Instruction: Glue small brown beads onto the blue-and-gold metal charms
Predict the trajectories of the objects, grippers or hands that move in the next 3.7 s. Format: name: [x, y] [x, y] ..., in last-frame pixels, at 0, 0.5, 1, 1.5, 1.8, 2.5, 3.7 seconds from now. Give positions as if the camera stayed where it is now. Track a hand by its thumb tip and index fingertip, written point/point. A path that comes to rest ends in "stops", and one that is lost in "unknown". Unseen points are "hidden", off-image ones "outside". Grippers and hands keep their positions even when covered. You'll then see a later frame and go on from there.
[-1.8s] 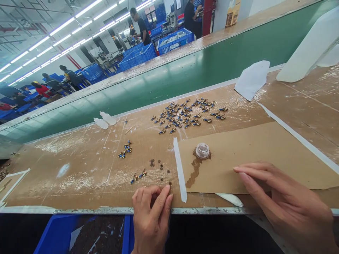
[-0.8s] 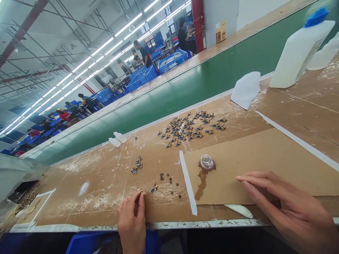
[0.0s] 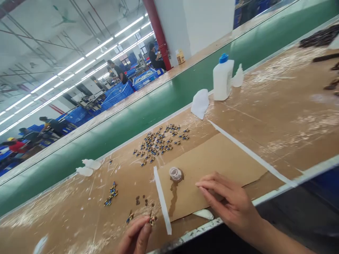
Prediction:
blue-and-gold metal charm: [152, 191] [176, 168] [179, 167] [180, 167] [158, 194] [154, 217] [155, 217]
right hand: [207, 189]/[199, 188] [211, 187]/[202, 185] [212, 186]/[204, 184] [213, 187]/[205, 184] [213, 188]/[204, 183] [211, 189]/[203, 185] [210, 188]/[205, 186]

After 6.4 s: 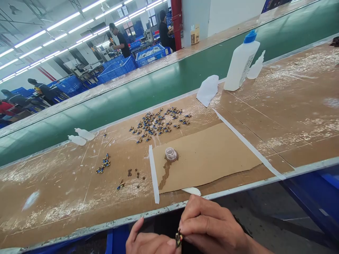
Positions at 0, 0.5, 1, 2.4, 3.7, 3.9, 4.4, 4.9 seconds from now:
blue-and-gold metal charm: [179, 239] [175, 235] [135, 168] hidden hidden hidden hidden hidden
right hand: [187, 235]/[179, 232] [184, 232]/[177, 231] [197, 192]/[192, 179] [205, 168]/[201, 162] stops

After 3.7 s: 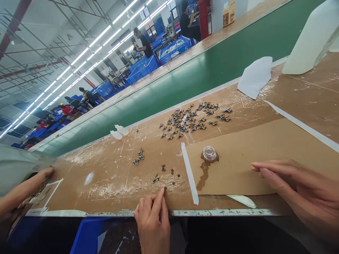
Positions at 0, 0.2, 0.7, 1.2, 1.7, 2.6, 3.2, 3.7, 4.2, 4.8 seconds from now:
blue-and-gold metal charm: [156, 179] [156, 179] [156, 179] [156, 179] [155, 176] [161, 172] [197, 149] [212, 146] [216, 146] [189, 156]
left hand: [163, 199]/[165, 188] [165, 201]/[167, 189] [165, 201]/[166, 189] [153, 185]/[153, 177] [153, 181]/[155, 178] [161, 177]/[157, 171] [198, 155]/[192, 149] [210, 147]/[208, 146] [215, 147]/[212, 146] [189, 159]/[180, 154]
right hand: [265, 174]/[255, 166] [264, 175]/[254, 167] [262, 175]/[253, 167] [263, 177]/[254, 168] [264, 174]/[256, 167] [269, 174]/[260, 167] [281, 171]/[269, 165] [284, 168]/[272, 164] [285, 171]/[273, 165] [286, 172]/[279, 164]

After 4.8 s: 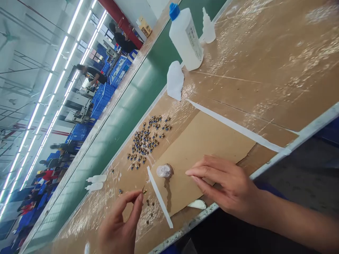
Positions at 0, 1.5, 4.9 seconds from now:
blue-and-gold metal charm: [144, 191] [146, 226] hidden
left hand: [142, 198]/[138, 193] [144, 228]/[141, 230] [126, 176]/[127, 176]

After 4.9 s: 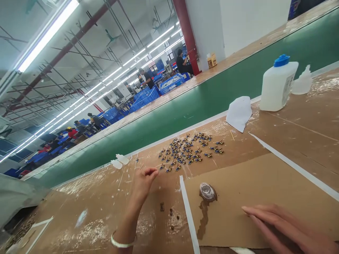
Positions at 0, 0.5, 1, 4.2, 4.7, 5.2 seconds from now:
blue-and-gold metal charm: hidden hidden hidden outside outside [194, 247]
small brown bead: [162, 210] [162, 210] [163, 204] [168, 229] stops
left hand: [159, 170]/[158, 171] [160, 209]/[162, 209] [161, 206]/[163, 207] unknown

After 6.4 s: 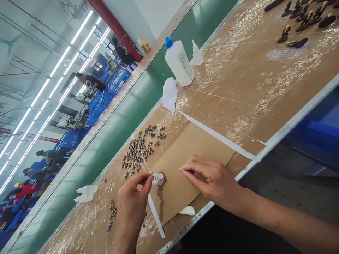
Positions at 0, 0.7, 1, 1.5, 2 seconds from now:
blue-and-gold metal charm: [155, 176] [137, 202] [131, 239] [136, 234] [135, 234]
left hand: [152, 176]/[152, 177] [136, 206]/[131, 204] [132, 239]/[128, 240] [134, 237]/[133, 240] [135, 235]/[134, 239]
right hand: [186, 171]/[182, 175] [187, 172]/[183, 175] [185, 180]/[180, 180] stops

